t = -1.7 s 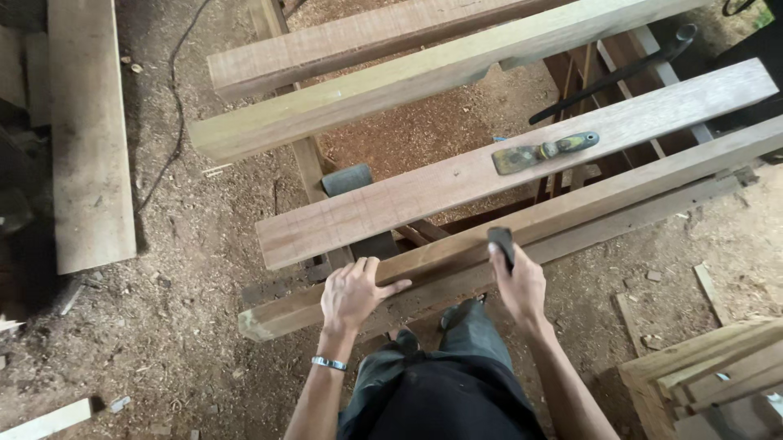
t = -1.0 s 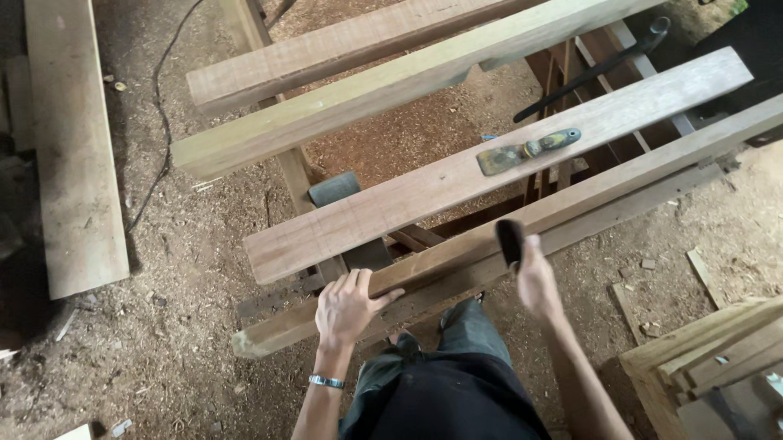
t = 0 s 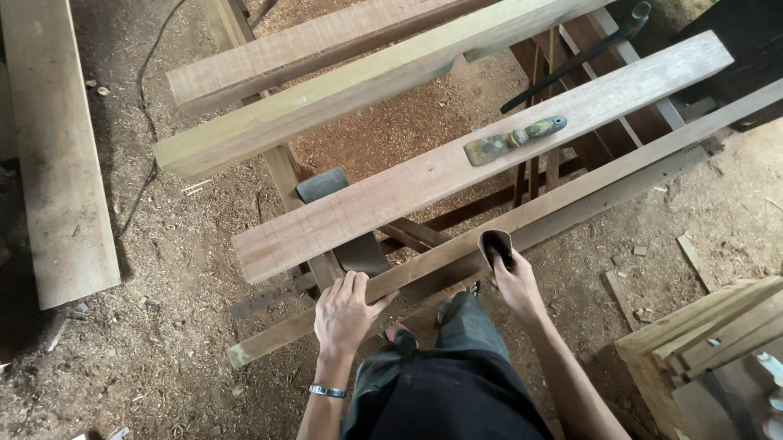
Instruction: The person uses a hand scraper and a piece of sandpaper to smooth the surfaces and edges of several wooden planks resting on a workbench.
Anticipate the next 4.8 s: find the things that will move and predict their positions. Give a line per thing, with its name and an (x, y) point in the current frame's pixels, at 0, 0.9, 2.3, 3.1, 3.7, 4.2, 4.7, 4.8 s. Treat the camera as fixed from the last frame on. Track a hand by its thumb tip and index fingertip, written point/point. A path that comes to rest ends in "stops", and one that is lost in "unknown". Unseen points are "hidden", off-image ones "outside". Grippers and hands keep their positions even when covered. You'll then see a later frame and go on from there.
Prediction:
folded dark sandpaper: (495, 247) (511, 228) (511, 215) (524, 208) (565, 195) (572, 203) (560, 198) (564, 191)
long narrow brown plank: (471, 243) (474, 237) (470, 231) (474, 230) (498, 218) (508, 217) (506, 218) (510, 213)
left hand: (396, 295)/(364, 287) (392, 285)/(354, 266) (388, 285)/(347, 269) (386, 286)/(346, 268) (389, 284)/(354, 274) (390, 289)/(356, 274) (394, 290)/(353, 274) (396, 288)/(353, 267)
right hand: (495, 254)/(485, 253) (506, 234)/(504, 247) (505, 213)/(527, 230) (520, 205)/(519, 226) (564, 191)/(564, 213) (575, 205)/(570, 219) (566, 198)/(555, 206) (567, 196)/(566, 211)

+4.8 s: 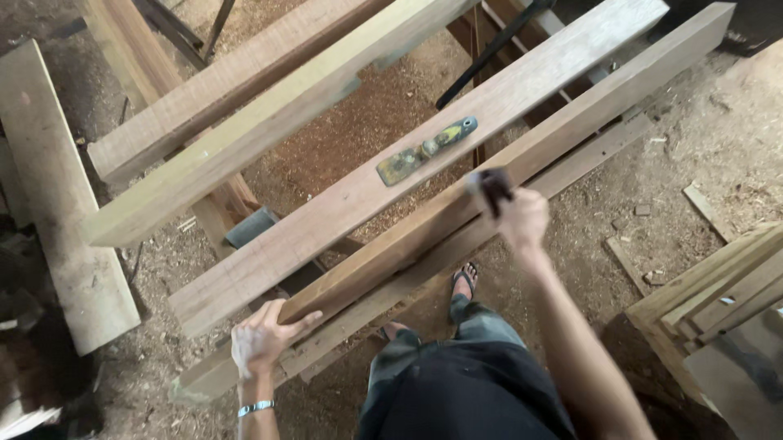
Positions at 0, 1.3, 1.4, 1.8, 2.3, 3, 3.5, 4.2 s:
folded dark sandpaper: (491, 191) (480, 215) (477, 216) (472, 217) (511, 200) (524, 187) (507, 189) (403, 252)
long narrow brown plank: (434, 224) (429, 225) (424, 228) (441, 213) (454, 197) (438, 213) (433, 214) (413, 226)
left hand: (319, 321)/(278, 305) (321, 318)/(297, 309) (330, 317)/(304, 302) (433, 244)/(399, 211) (428, 228)/(400, 214) (389, 267)/(354, 259) (391, 267)/(351, 266) (372, 273)/(337, 259)
right hand: (493, 196)/(497, 210) (475, 221)/(479, 217) (478, 218)/(481, 220) (484, 213)/(478, 216) (506, 207)/(506, 203) (517, 186)/(515, 199) (501, 193)/(499, 199) (410, 257)/(414, 256)

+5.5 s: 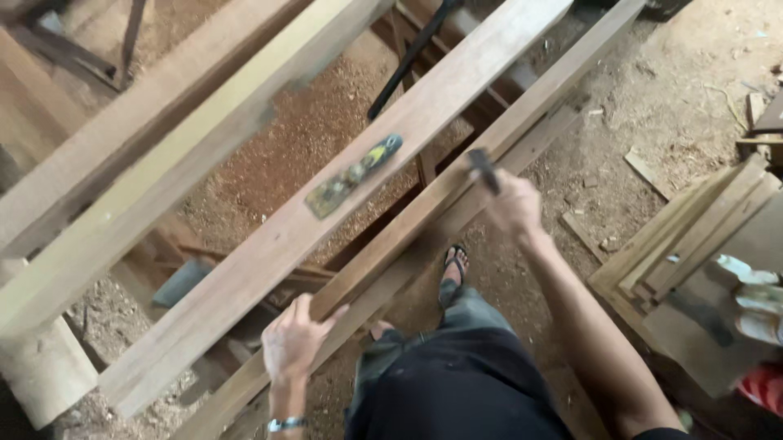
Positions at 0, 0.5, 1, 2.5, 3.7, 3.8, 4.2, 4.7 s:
folded dark sandpaper: (483, 170) (520, 150) (507, 159) (505, 175) (500, 140) (466, 149) (452, 140) (418, 197)
long narrow brown plank: (389, 244) (402, 235) (398, 237) (403, 247) (387, 252) (386, 249) (365, 254) (348, 267)
left hand: (348, 310)/(312, 308) (349, 311)/(314, 307) (340, 310)/(302, 313) (354, 313)/(310, 328) (348, 313)/(308, 318) (346, 309)/(307, 311) (338, 307)/(305, 307) (332, 308)/(300, 311)
right hand: (479, 177)/(487, 189) (519, 157)/(521, 160) (511, 162)/(514, 171) (501, 174)/(506, 185) (498, 142)/(511, 131) (475, 151)/(476, 143) (446, 145)/(455, 138) (423, 205)/(421, 182)

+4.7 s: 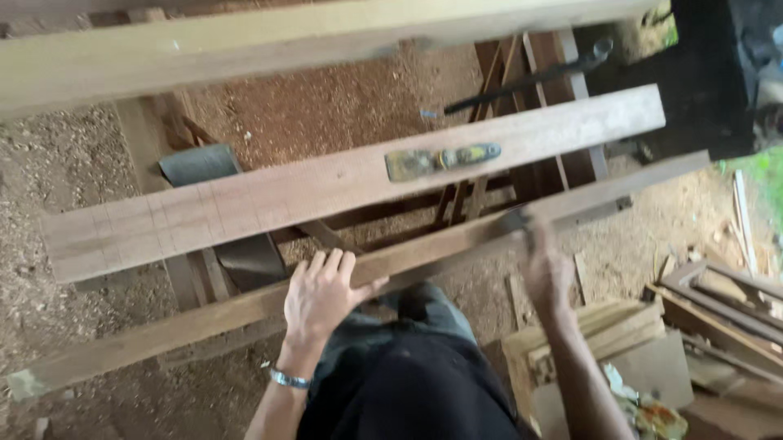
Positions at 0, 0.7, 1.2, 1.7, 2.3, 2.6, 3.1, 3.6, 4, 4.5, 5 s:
folded dark sandpaper: (519, 225) (519, 239) (554, 231) (525, 241) (568, 235) (612, 218) (649, 202) (672, 202) (633, 213) (616, 221) (636, 217)
long narrow brown plank: (422, 252) (457, 255) (462, 252) (460, 258) (461, 260) (556, 247) (548, 233) (576, 243) (574, 244) (570, 246) (609, 230)
left hand: (385, 284)/(345, 269) (397, 286)/(351, 263) (399, 289)/(353, 266) (392, 291)/(361, 273) (420, 283)/(396, 252) (558, 254)/(542, 213) (546, 231)/(541, 201) (569, 235)/(563, 210) (569, 234)/(565, 210) (575, 237)/(556, 212) (604, 232)/(587, 200)
right hand: (519, 235)/(531, 213) (514, 249)/(541, 222) (554, 238)/(573, 213) (521, 253)/(543, 223) (568, 246)/(585, 215) (611, 228)/(633, 201) (646, 209)/(672, 185) (665, 206)/(689, 183) (641, 221)/(642, 198) (610, 229)/(631, 205) (644, 230)/(639, 208)

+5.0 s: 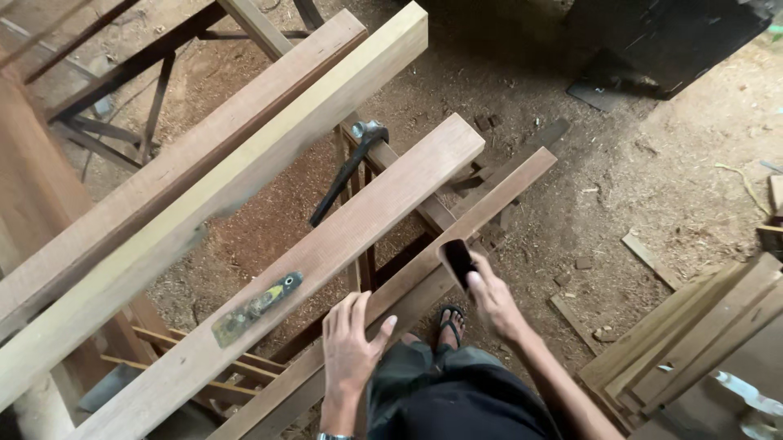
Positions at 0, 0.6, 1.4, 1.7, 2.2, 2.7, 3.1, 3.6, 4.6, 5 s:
folded dark sandpaper: (458, 263) (387, 301) (429, 288) (453, 260) (451, 246) (469, 245) (474, 235) (435, 270) (476, 228) (481, 222)
long narrow brown plank: (306, 365) (251, 383) (251, 383) (278, 373) (306, 352) (306, 346) (311, 349) (299, 355) stops
left hand: (392, 317)/(365, 292) (373, 295)/(375, 298) (380, 303)/(362, 276) (396, 297)/(371, 275) (400, 293)/(377, 276) (400, 294)/(378, 277) (398, 297)/(376, 280) (400, 295)/(375, 274) stops
right hand: (469, 274)/(461, 249) (413, 314)/(408, 273) (426, 284)/(422, 287) (450, 254)/(446, 252) (460, 236)/(451, 238) (467, 241)/(462, 243) (466, 240)/(462, 252) (452, 259)/(453, 261) (473, 223)/(474, 242) (478, 220)/(481, 229)

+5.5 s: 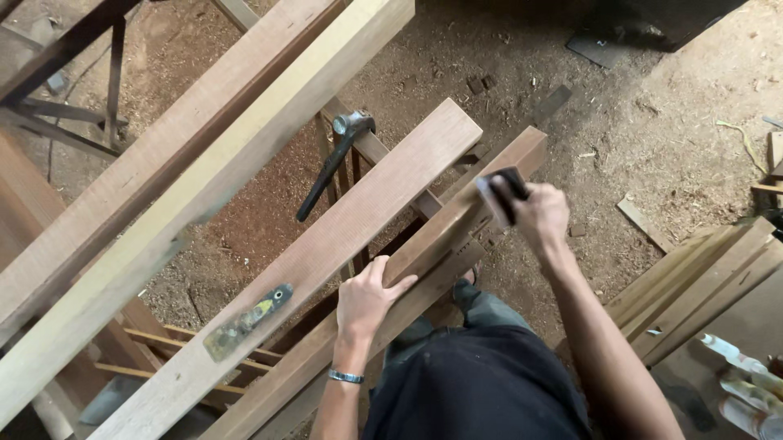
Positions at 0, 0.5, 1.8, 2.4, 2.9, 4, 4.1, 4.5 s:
folded dark sandpaper: (502, 194) (473, 232) (482, 231) (498, 206) (507, 196) (501, 207) (507, 206) (498, 211)
right hand: (503, 192)/(501, 206) (476, 218)/(486, 231) (481, 218)/(487, 214) (498, 199)/(505, 204) (499, 183)/(508, 202) (494, 196)/(505, 206) (497, 196)/(505, 200) (493, 208)/(502, 217)

